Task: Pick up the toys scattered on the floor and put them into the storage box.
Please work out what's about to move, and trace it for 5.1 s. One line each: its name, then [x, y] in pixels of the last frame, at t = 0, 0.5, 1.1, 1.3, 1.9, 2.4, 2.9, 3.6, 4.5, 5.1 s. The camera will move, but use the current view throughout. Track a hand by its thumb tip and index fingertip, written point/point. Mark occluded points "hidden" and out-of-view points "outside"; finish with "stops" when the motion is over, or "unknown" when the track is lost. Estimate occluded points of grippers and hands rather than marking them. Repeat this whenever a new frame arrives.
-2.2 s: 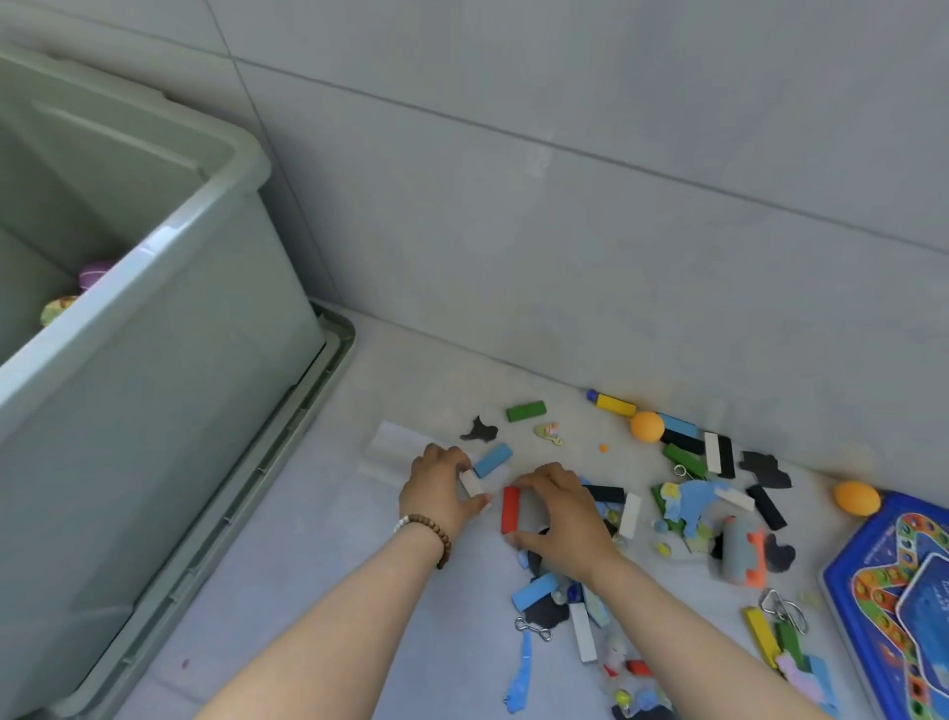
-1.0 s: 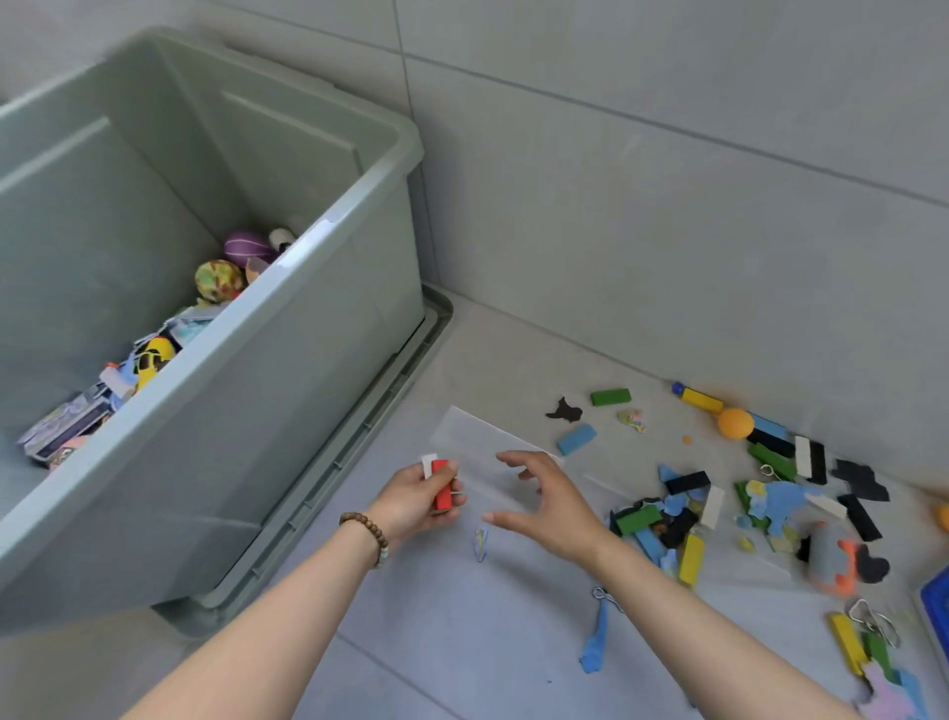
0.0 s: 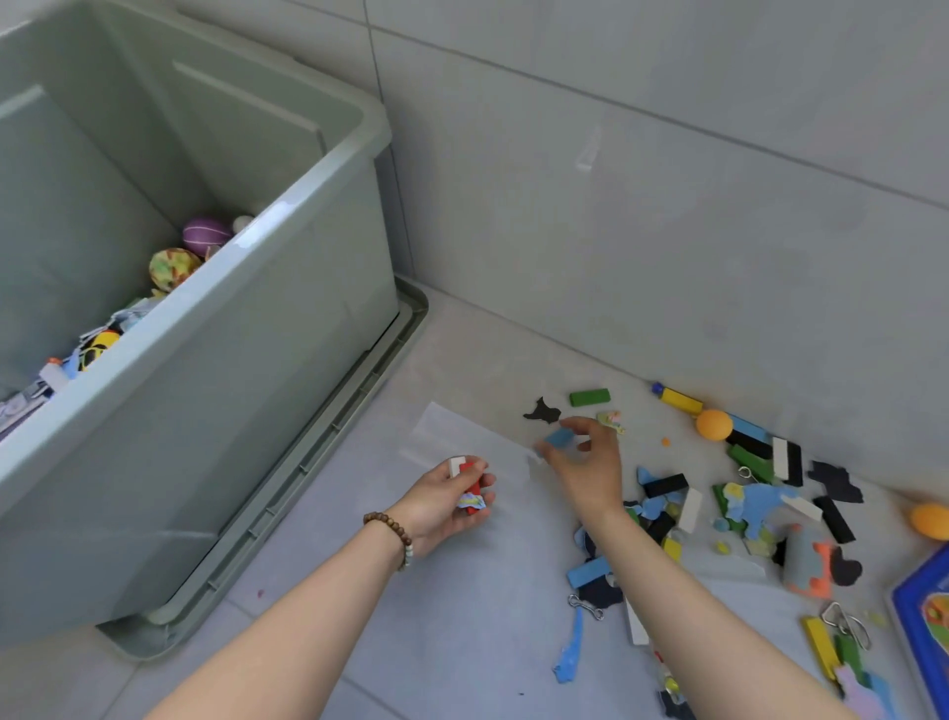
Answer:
white wooden block: [457, 466] [471, 455] [486, 441] [488, 437] [492, 422] [496, 410] [1, 94] hidden hidden hidden
red wooden block: [472, 477] [483, 456] [496, 434] [498, 431] [503, 420] [507, 411] [34, 113] hidden hidden hidden
small light blue puzzle piece: [470, 502] [501, 478] hidden hidden hidden hidden hidden hidden hidden hidden
light blue wooden block: [560, 438] [490, 456] [505, 438] [524, 433] [514, 427] [514, 421] [102, 131] hidden hidden hidden
small black puzzle piece: [543, 411] [543, 411] [535, 412] [540, 443] [532, 431] [531, 429] hidden hidden hidden hidden
green wooden block: [589, 396] [589, 396] [589, 396] [589, 396] [582, 398] [589, 400] [269, 133] hidden hidden hidden
small multicolored puzzle piece: [611, 420] [611, 420] [611, 420] [610, 419] [606, 414] [603, 411] [284, 125] hidden hidden hidden
left hand: [483, 462]/[487, 467] [484, 419]/[512, 445] [486, 391]/[522, 426] [539, 415]/[543, 425] [529, 407]/[533, 418] [528, 398]/[530, 410] [101, 78]/[108, 162] [42, 147]/[68, 142] [612, 523]/[587, 495] [614, 529]/[600, 521]
right hand: [539, 442]/[558, 423] [513, 455]/[526, 410] [534, 425]/[545, 419] [591, 413]/[602, 406] [588, 388]/[605, 377] [586, 415]/[604, 411] [248, 153]/[256, 143] [315, 188]/[331, 147] [663, 562]/[679, 565] [629, 565]/[652, 554]

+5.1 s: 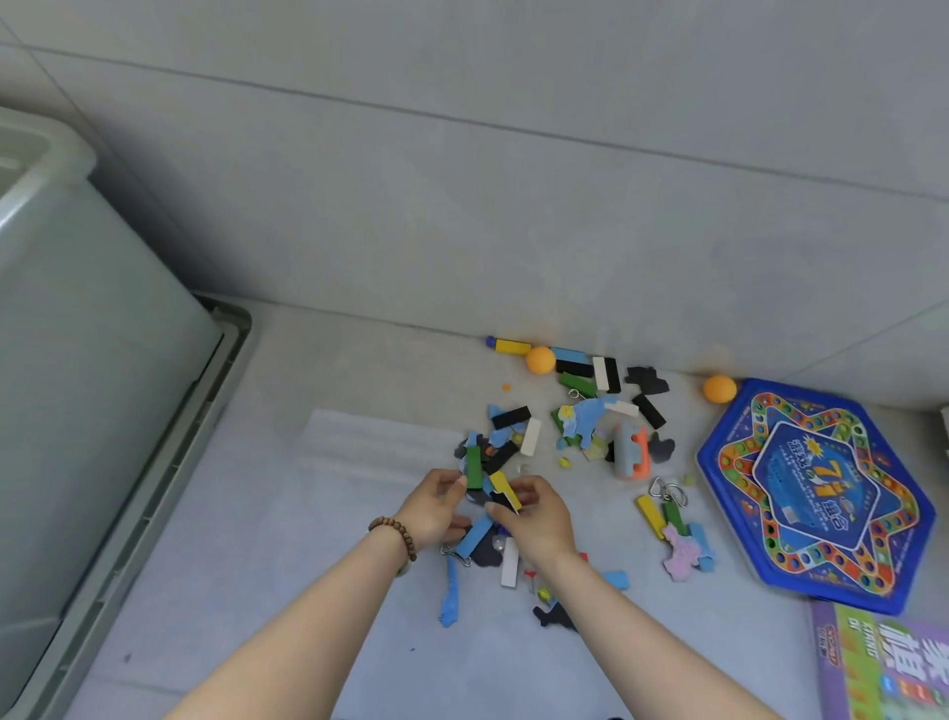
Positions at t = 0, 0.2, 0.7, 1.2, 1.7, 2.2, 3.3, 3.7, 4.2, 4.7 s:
bunch of green and blue blocks and puzzle pieces: [474, 466] [474, 464] [474, 465] [473, 454] [271, 241] outside hidden hidden hidden hidden
yellow wooden block: [504, 490] [503, 484] [493, 474] [492, 463] [394, 292] outside hidden hidden hidden hidden
white wooden block: [510, 563] [510, 563] [510, 563] [510, 563] [510, 563] [510, 563] [510, 563] [510, 563] [510, 548] [538, 517]
small white and red figurine: [530, 559] [530, 559] [530, 559] [530, 559] [530, 559] [530, 559] [530, 559] [531, 558] [531, 556] [557, 526]
left hand: [465, 478]/[461, 475] [463, 478]/[462, 475] [467, 470]/[457, 475] [475, 464]/[477, 467] [263, 255]/[288, 271] outside [457, 598]/[416, 516] [461, 551]/[457, 485] [507, 553]/[514, 512] [490, 509]/[498, 502]
right hand: [486, 504]/[505, 488] [493, 500]/[504, 486] [491, 490]/[499, 486] [486, 478]/[491, 472] [397, 305]/[391, 292] outside [639, 634]/[655, 567] [508, 575]/[521, 518] [507, 577]/[509, 520] [533, 537]/[547, 492]

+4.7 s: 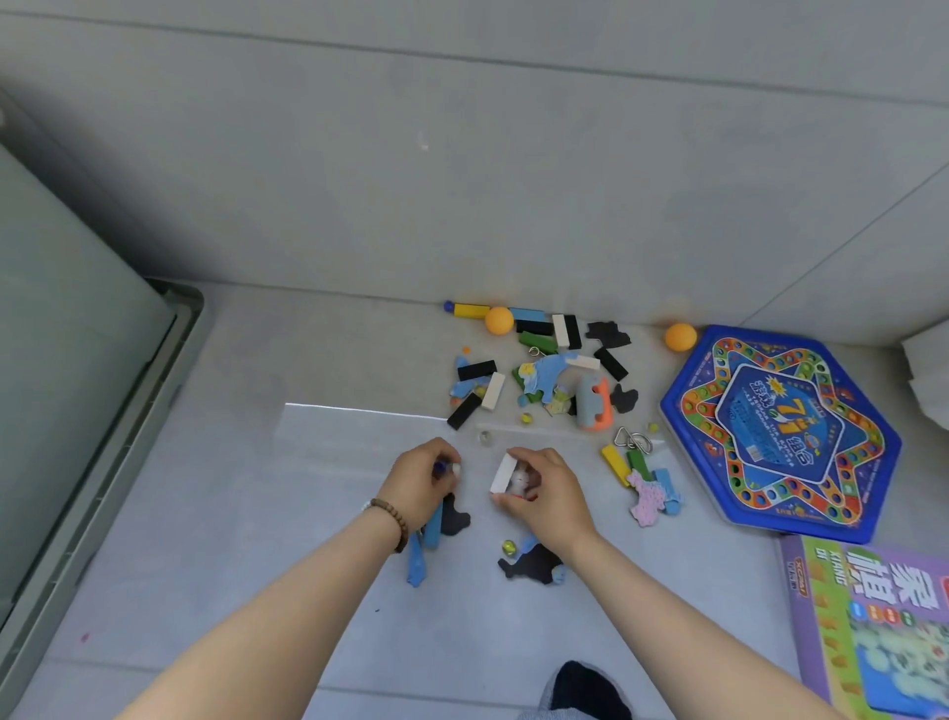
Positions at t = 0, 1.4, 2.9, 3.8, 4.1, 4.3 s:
white wooden block: [503, 475] [366, 442] [308, 440] hidden hidden hidden
left hand: [451, 468]/[459, 460] [384, 404]/[396, 443] [331, 402]/[339, 441] outside outside outside
right hand: [494, 491]/[508, 448] [486, 427]/[486, 417] [443, 396]/[445, 388] outside outside outside

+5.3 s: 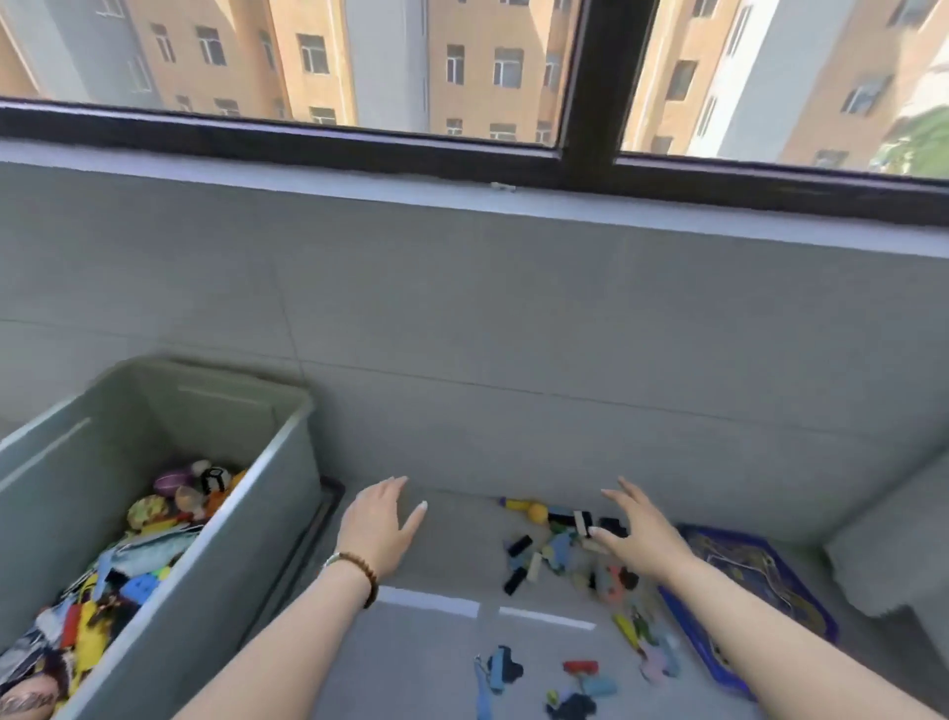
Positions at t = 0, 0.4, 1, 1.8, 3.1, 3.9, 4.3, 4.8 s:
red wooden block: [580, 667] [580, 667] [581, 665] [584, 632] [582, 656] [286, 610] [72, 578] hidden
light blue wooden block: [599, 686] [599, 686] [599, 680] [580, 665] [578, 672] [392, 513] [70, 602] hidden
pink puzzle piece with green and blue blocks: [654, 656] [654, 656] [654, 656] [654, 656] [649, 652] [487, 512] [188, 498] hidden
left hand: [422, 497]/[403, 468] [511, 592]/[487, 558] [516, 680]/[501, 636] [539, 610]/[551, 626] [585, 640]/[594, 642] [396, 467]/[411, 491] [56, 545]/[110, 560] [159, 516]/[142, 516]
right hand: [588, 525]/[600, 485] [607, 647]/[617, 600] [578, 682]/[580, 652] [579, 640]/[579, 621] [640, 656]/[645, 644] [475, 502]/[476, 497] [171, 484]/[179, 494] [298, 483]/[311, 449]

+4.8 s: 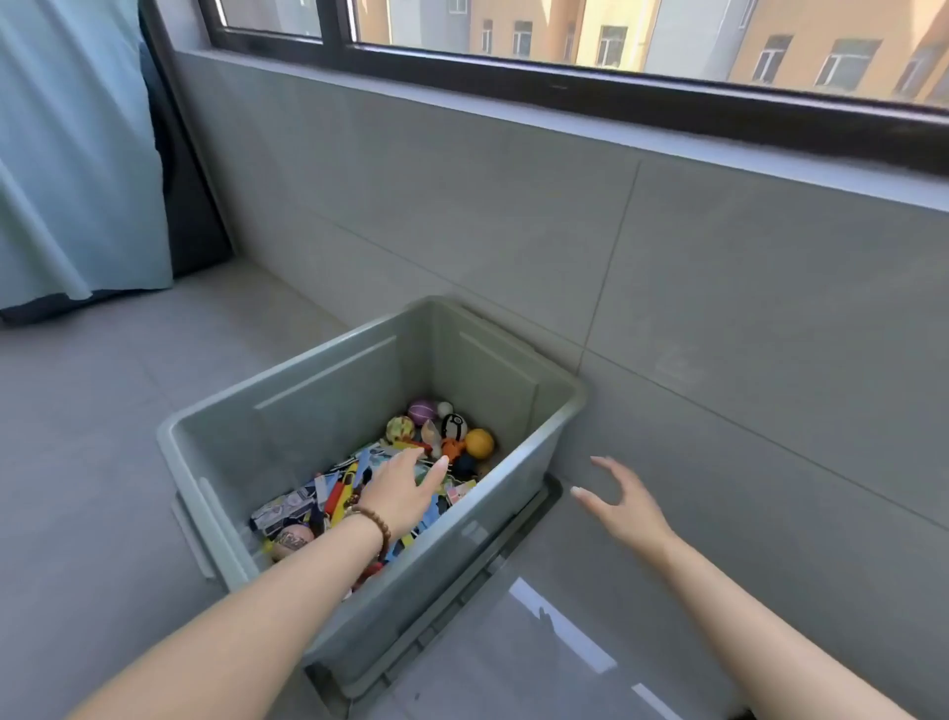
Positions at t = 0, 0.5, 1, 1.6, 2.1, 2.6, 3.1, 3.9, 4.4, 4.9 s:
left hand: [445, 457]/[423, 446] [683, 642]/[652, 599] outside outside outside outside outside outside outside outside
right hand: [572, 487]/[587, 453] outside outside outside outside outside outside outside outside outside

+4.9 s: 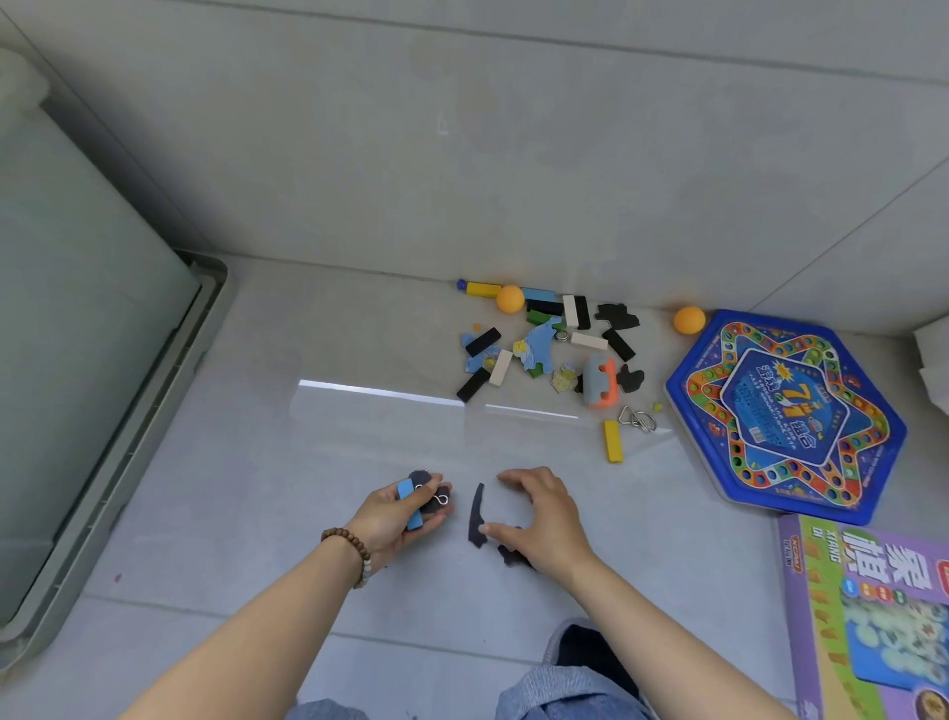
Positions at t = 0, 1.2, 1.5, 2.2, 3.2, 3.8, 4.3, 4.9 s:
light blue wooden block: [409, 503] [417, 504] [425, 505] [424, 507] outside hidden hidden hidden
long blue puzzle piece with black back: [476, 517] [460, 472] [466, 476] [465, 476] hidden hidden hidden hidden
stacked black and blue puzzle pieces: [513, 555] [513, 555] [513, 555] [537, 551] outside hidden hidden hidden
left hand: [438, 483]/[445, 481] [460, 483]/[461, 473] [464, 493]/[468, 479] [465, 493]/[467, 485] outside outside outside [431, 351]/[412, 324]
right hand: [481, 527]/[495, 478] [511, 538]/[514, 522] [541, 473]/[538, 471] [532, 561]/[550, 533] outside outside [138, 253]/[145, 197] [521, 364]/[542, 333]

